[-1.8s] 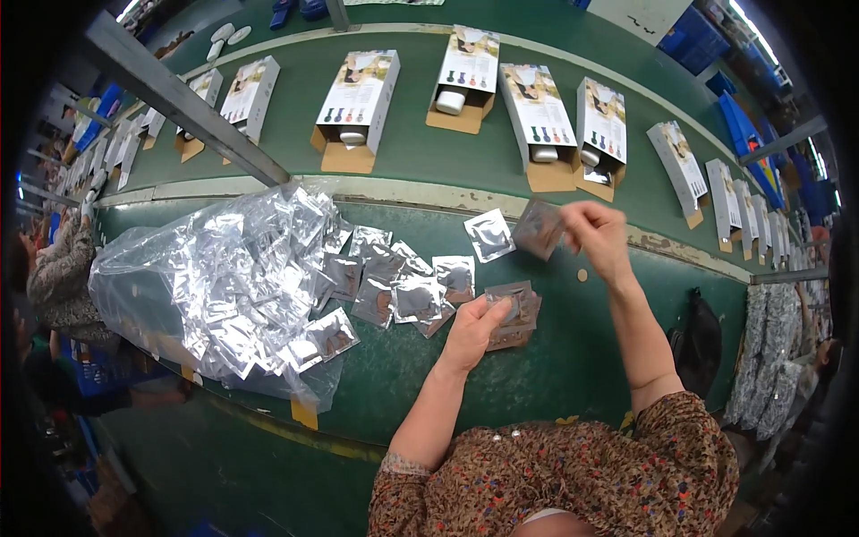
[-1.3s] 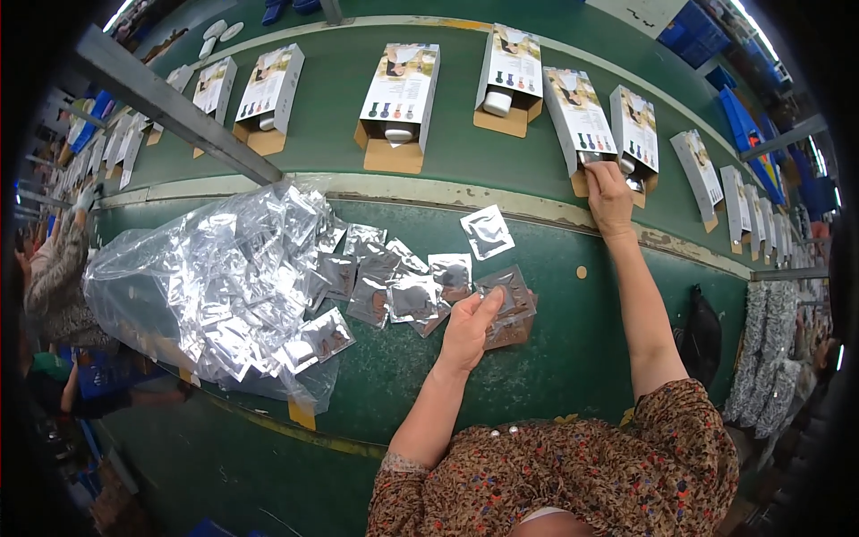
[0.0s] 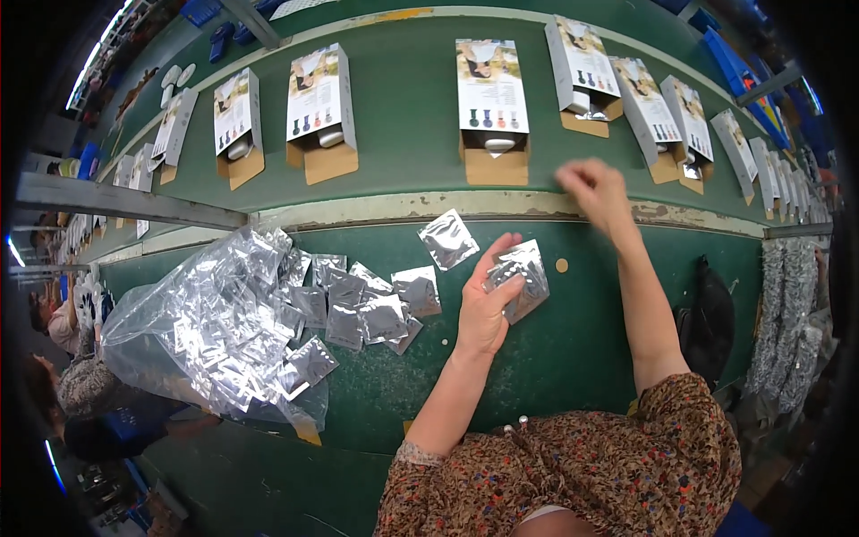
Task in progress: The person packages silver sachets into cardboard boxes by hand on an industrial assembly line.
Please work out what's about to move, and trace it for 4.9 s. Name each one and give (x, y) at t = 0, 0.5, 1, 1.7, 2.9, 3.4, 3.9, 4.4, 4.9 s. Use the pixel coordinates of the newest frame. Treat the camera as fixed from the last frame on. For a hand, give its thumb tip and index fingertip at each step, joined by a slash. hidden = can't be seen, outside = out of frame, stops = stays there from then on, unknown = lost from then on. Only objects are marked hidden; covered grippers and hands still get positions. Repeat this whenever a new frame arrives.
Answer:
small stack of silver sachets: (519, 279) (557, 321) (581, 329) (636, 325) (564, 317) hidden hidden hidden hidden
silver sachet: hidden (600, 365) (648, 376) (749, 225) (786, 319) (786, 319) (786, 319) hidden hidden
silver sachet: hidden hidden hidden hidden (669, 445) (640, 190) (735, 305) stops
silver sachet: (448, 240) (448, 240) (448, 240) (448, 240) (448, 240) (448, 240) (432, 245) (475, 147) (650, 342)
left hand: (523, 278)/(509, 235) (559, 309)/(533, 256) (580, 319)/(563, 267) (634, 306)/(636, 299) (563, 310)/(543, 274) (363, 404)/(294, 374) (295, 338)/(219, 305) (262, 321)/(223, 298) (224, 342)/(216, 323)
right hand: (564, 177)/(567, 173) (578, 277)/(572, 273) (599, 298)/(592, 294) (710, 212)/(710, 208) (594, 318)/(589, 316) (615, 171)/(611, 165) (444, 286)/(451, 248) (492, 153)/(493, 147) (455, 264)/(465, 246)

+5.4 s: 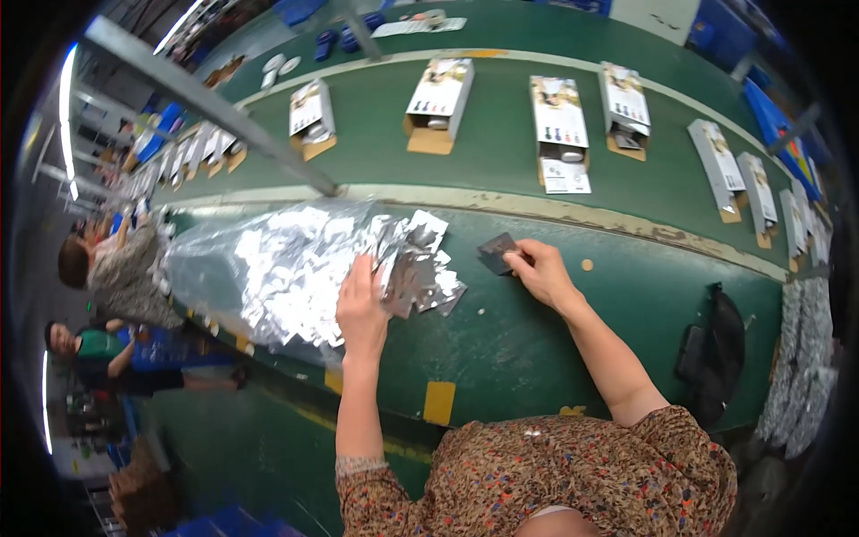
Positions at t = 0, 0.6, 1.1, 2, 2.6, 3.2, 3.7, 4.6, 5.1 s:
large bunch of silver sachets: (403, 262) (426, 261) (502, 259) (499, 258) (504, 259) (473, 248) (440, 232) (428, 236) (422, 236)
silver sachet: (499, 254) (597, 175) (635, 179) hidden hidden hidden hidden hidden hidden
silver sachet: hidden hidden (536, 233) (600, 151) (633, 162) (633, 162) hidden hidden hidden
silver sachet: hidden hidden hidden hidden (559, 179) (564, 141) (564, 141) hidden hidden
silver sachet: hidden hidden hidden hidden hidden hidden (500, 165) (480, 138) (480, 138)
silver sachet: hidden hidden hidden hidden hidden hidden hidden (382, 200) (451, 148)
left hand: (378, 279)/(370, 258) (420, 286)/(422, 275) (496, 275)/(500, 270) (487, 276)/(495, 268) (495, 276)/(502, 271) (467, 271)/(477, 269) (440, 256)/(446, 248) (428, 262)/(430, 249) (417, 264)/(423, 252)
right hand: (508, 258)/(512, 255) (587, 178)/(603, 169) (536, 214)/(535, 210) (607, 161)/(608, 159) (572, 179)/(570, 181) (544, 179)/(541, 186) (522, 165)/(521, 167) (458, 188)/(461, 191) (504, 153)/(505, 149)

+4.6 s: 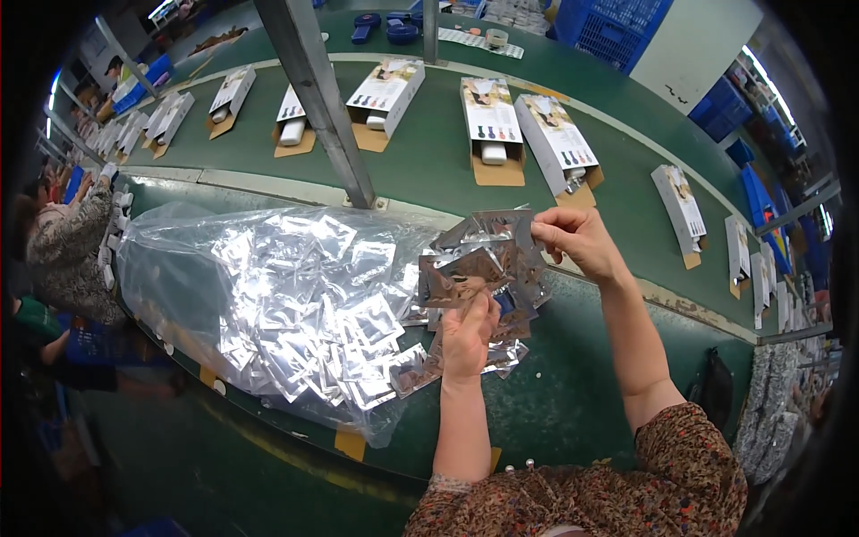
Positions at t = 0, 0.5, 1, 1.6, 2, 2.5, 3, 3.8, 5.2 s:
large bunch of silver sachets: (483, 268) (478, 267) (481, 269) (482, 276) (484, 278) (486, 277) (490, 281) (484, 282) (463, 268)
silver sachet: (522, 228) (554, 185) (628, 221) (628, 221) (628, 221) (628, 221) hidden hidden hidden
silver sachet: hidden hidden (501, 223) (518, 159) hidden hidden hidden hidden hidden
silver sachet: hidden hidden hidden hidden (530, 191) (517, 180) (562, 195) (615, 220) hidden
silver sachet: hidden hidden hidden hidden hidden hidden hidden (484, 159) (599, 189)
left hand: (479, 297)/(481, 283) (468, 298)/(475, 285) (479, 297)/(482, 285) (475, 299)/(485, 295) (480, 299)/(485, 286) (485, 302)/(490, 289) (488, 300)/(493, 289) (484, 304)/(489, 292) (464, 287)/(462, 271)
right hand: (537, 226)/(533, 229) (564, 198)/(566, 195) (522, 216)/(520, 212) (521, 170)/(528, 163) (543, 191)/(543, 192) (530, 188)/(529, 184) (564, 198)/(571, 185) (501, 169)/(499, 166) (507, 211)/(507, 207)

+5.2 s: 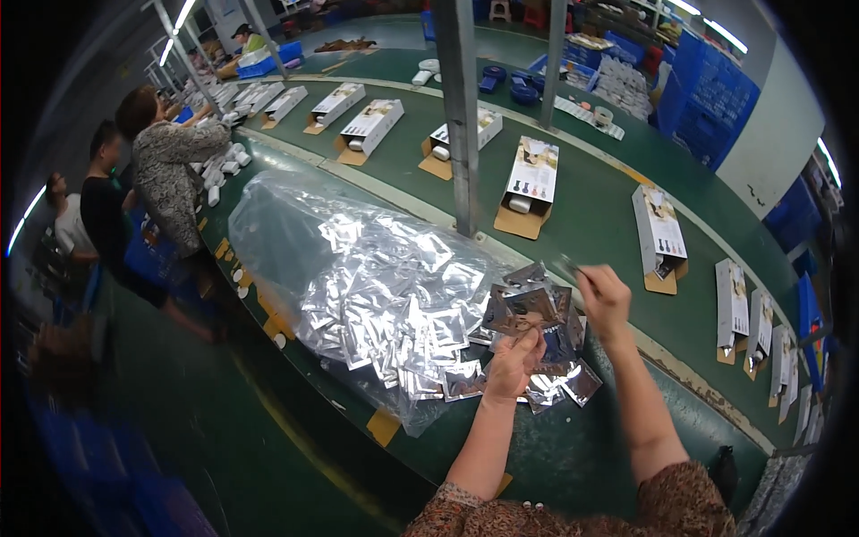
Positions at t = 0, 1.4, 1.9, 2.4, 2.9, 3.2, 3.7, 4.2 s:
large bunch of silver sachets: (534, 315) (607, 440) (610, 476) (601, 482) (619, 440) (616, 408) stops
silver sachet: (564, 268) (737, 357) stops
silver sachet: hidden hidden hidden hidden hidden (661, 323) (678, 284) (678, 284)
left hand: (531, 332)/(532, 318) (600, 450)/(607, 438) (622, 483)/(626, 467) (610, 485)/(614, 476) (623, 446)/(631, 427) (627, 408)/(636, 398) (629, 413)/(636, 398) (621, 405)/(626, 393)
right hand: (584, 275)/(584, 271) (681, 415)/(656, 379) (634, 450)/(640, 438) (640, 460)/(638, 449) (655, 417)/(652, 414) (672, 337)/(673, 330) (642, 331)/(638, 335) (629, 306)/(628, 302)

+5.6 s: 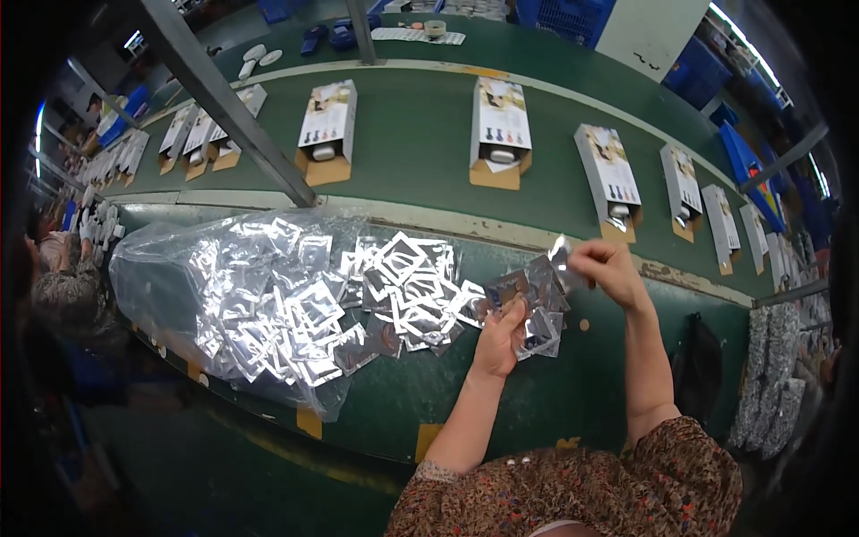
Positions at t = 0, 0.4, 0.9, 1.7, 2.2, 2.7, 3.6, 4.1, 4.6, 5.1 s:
large bunch of silver sachets: (528, 306) (527, 314) (525, 304) (575, 296) (582, 293) (530, 285) (527, 302) (531, 305) stops
silver sachet: (561, 259) (540, 170) (578, 177) hidden hidden hidden hidden hidden hidden hidden
silver sachet: hidden hidden (524, 198) (575, 198) (575, 198) (575, 198) (575, 198) (575, 198) hidden hidden
silver sachet: hidden hidden hidden hidden hidden hidden (493, 163) (580, 187) stops
silver sachet: hidden hidden hidden hidden hidden hidden hidden (536, 222) (525, 181) (553, 187)
left hand: (518, 305)/(524, 292) (518, 310)/(524, 299) (517, 297)/(522, 282) (569, 296)/(576, 284) (572, 304)/(582, 293) (521, 290)/(528, 278) (521, 301)/(524, 296) (523, 299)/(529, 293) (528, 298)/(534, 297) (518, 294)/(528, 302)
right hand: (571, 263)/(572, 263) (540, 181)/(539, 173) (538, 198)/(536, 194) (601, 281)/(592, 262) (579, 316)/(593, 278) (555, 306)/(568, 290) (499, 188)/(507, 183) (550, 222)/(552, 220) (520, 204)/(527, 191) (484, 178)/(480, 171)

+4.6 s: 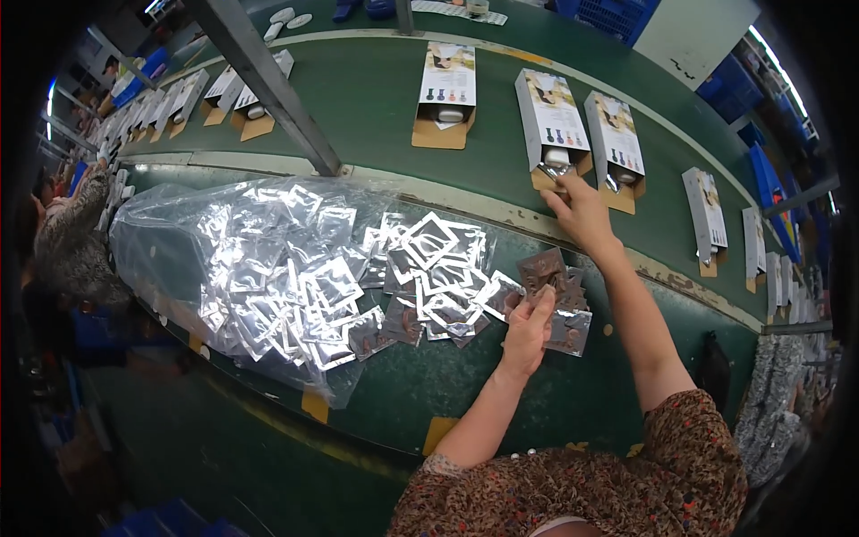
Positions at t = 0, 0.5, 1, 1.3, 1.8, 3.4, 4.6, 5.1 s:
large bunch of silver sachets: (554, 301) (553, 300) (590, 310) (597, 312) (601, 311) (551, 301) (552, 298) (554, 292)
silver sachet: (554, 172) (585, 182) hidden hidden hidden hidden hidden hidden
silver sachet: hidden hidden hidden hidden hidden (562, 299) (633, 208) (633, 208)
silver sachet: hidden hidden hidden hidden hidden hidden (576, 217) (594, 160)
left hand: (548, 291)/(554, 290) (539, 285)/(547, 294) (582, 298)/(590, 305) (597, 295)/(603, 288) (607, 308)/(609, 296) (529, 282)/(547, 268) (538, 296)/(545, 282) (533, 288)/(542, 279)
right hand: (548, 194)/(556, 182) (517, 164)/(513, 155) (584, 238)/(578, 247) (606, 277)/(608, 278) (613, 271)/(608, 274) (572, 307)/(582, 286) (596, 218)/(598, 218) (576, 208)/(577, 217)

